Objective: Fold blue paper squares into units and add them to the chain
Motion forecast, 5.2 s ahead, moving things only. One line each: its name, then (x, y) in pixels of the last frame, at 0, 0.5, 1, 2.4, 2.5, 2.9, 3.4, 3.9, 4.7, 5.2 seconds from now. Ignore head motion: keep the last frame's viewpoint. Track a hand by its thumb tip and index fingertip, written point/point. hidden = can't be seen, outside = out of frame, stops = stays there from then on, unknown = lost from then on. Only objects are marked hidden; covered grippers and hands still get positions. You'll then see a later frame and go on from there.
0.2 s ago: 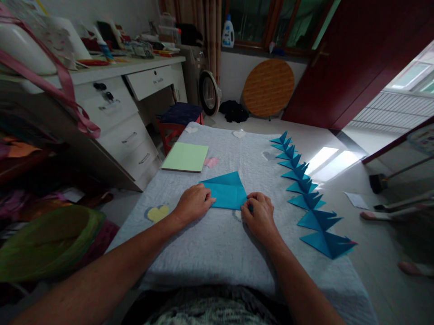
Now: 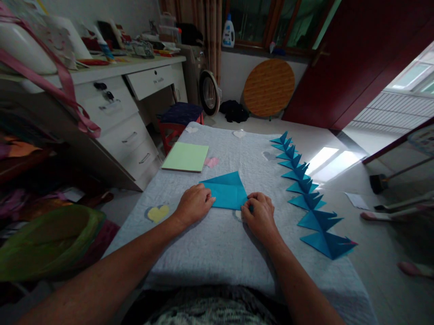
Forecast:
left hand: (214, 197)/(208, 204) (212, 195)/(209, 202) (212, 194)/(208, 202) (212, 195)/(208, 199) (212, 195)/(208, 199) (216, 197)/(220, 198) (235, 238)/(237, 207) (239, 243)/(239, 210) stops
right hand: (245, 206)/(244, 211) (245, 205)/(245, 212) (245, 204)/(245, 211) (245, 205)/(245, 211) (245, 205)/(245, 211) (245, 205)/(245, 211) (245, 204)/(246, 211) (247, 204)/(247, 210) (248, 207)/(252, 200) (269, 202)/(267, 193)

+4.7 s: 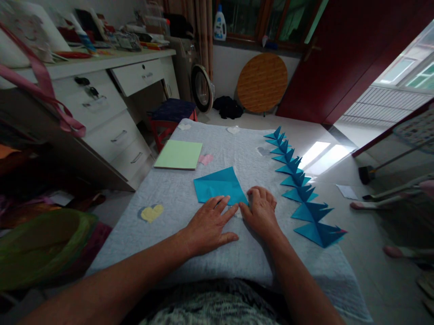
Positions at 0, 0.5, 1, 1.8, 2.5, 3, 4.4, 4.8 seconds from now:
right hand: (243, 202)/(247, 196) (264, 196)/(261, 187) (239, 204)/(232, 206) (247, 205)/(245, 206) (248, 203)/(246, 207) (249, 202)/(245, 206) (257, 202)/(250, 191) (242, 204)/(234, 204)

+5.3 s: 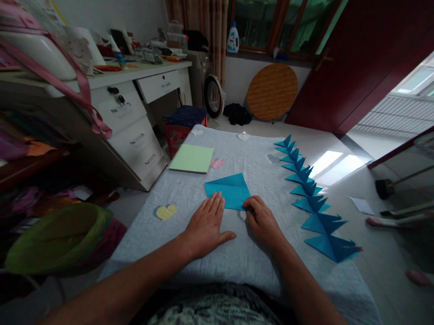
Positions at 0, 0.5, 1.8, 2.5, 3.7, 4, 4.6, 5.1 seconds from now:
blue paper square: (229, 191) (229, 191) (229, 192) (237, 187) (235, 193) (233, 192) stops
left hand: (235, 235)/(225, 200) (226, 238)/(224, 206) (212, 188)/(219, 188) (224, 203)/(228, 205) (215, 205)/(217, 206) (210, 201)/(212, 202) (210, 199)/(208, 200) (209, 195)/(207, 198)
right hand: (251, 213)/(243, 210) (228, 222)/(226, 207) (237, 207)/(234, 199) (234, 208)/(232, 210) (227, 216)/(221, 215) (235, 206)/(234, 211) (239, 201)/(241, 206) (241, 200)/(242, 206)

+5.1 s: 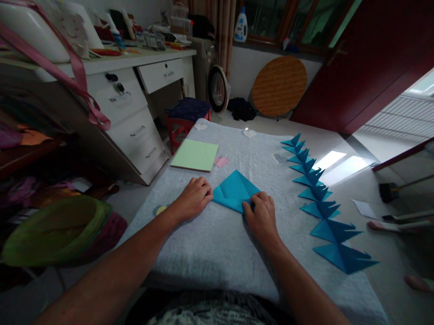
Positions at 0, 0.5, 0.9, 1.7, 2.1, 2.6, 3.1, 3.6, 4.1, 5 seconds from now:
left hand: (213, 196)/(210, 199) (215, 198)/(210, 200) (215, 196)/(210, 199) (238, 232)/(243, 209) (237, 235)/(242, 209) (237, 236)/(242, 211) (234, 229)/(242, 212) (212, 197)/(210, 198) (208, 196)/(206, 197) (218, 220)/(227, 205)
right hand: (247, 202)/(247, 208) (247, 203)/(248, 209) (249, 201)/(248, 208) (249, 202)/(250, 207) (251, 201)/(251, 207) (259, 202)/(257, 197) (245, 210)/(234, 208) (229, 215)/(226, 207) (222, 225)/(221, 206) (220, 226)/(222, 210)

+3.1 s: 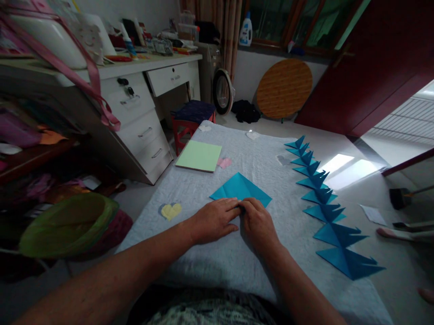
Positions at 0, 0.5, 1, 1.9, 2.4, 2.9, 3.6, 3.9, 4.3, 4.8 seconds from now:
left hand: (236, 229)/(244, 212) (215, 197)/(213, 197) (211, 196)/(209, 197) (220, 219)/(229, 205) (220, 221)/(222, 204) (208, 210)/(212, 197) (229, 221)/(233, 203) (229, 226)/(231, 206) (224, 230)/(221, 205) (222, 221)/(226, 199)
right hand: (247, 211)/(236, 208) (231, 215)/(229, 207) (224, 224)/(224, 206) (222, 226)/(225, 209) (222, 224)/(223, 204) (224, 224)/(223, 204) (231, 222)/(232, 205) (229, 234)/(235, 208) (244, 245)/(250, 215) (253, 216)/(258, 209)

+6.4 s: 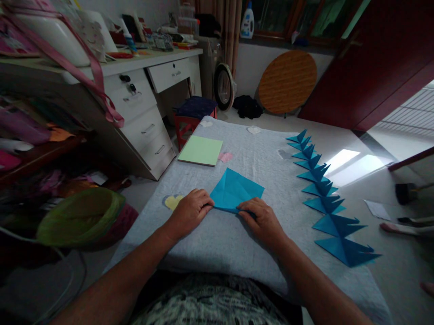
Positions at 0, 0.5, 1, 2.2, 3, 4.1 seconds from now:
left hand: (211, 205)/(213, 209) (215, 204)/(214, 207) (216, 204)/(213, 205) (225, 213)/(233, 209) (239, 237)/(240, 209) (237, 235)/(241, 207)
right hand: (241, 211)/(237, 213) (245, 203)/(245, 204) (244, 202)/(245, 200) (248, 199)/(250, 192) (251, 199)/(252, 191) (245, 209)/(237, 205)

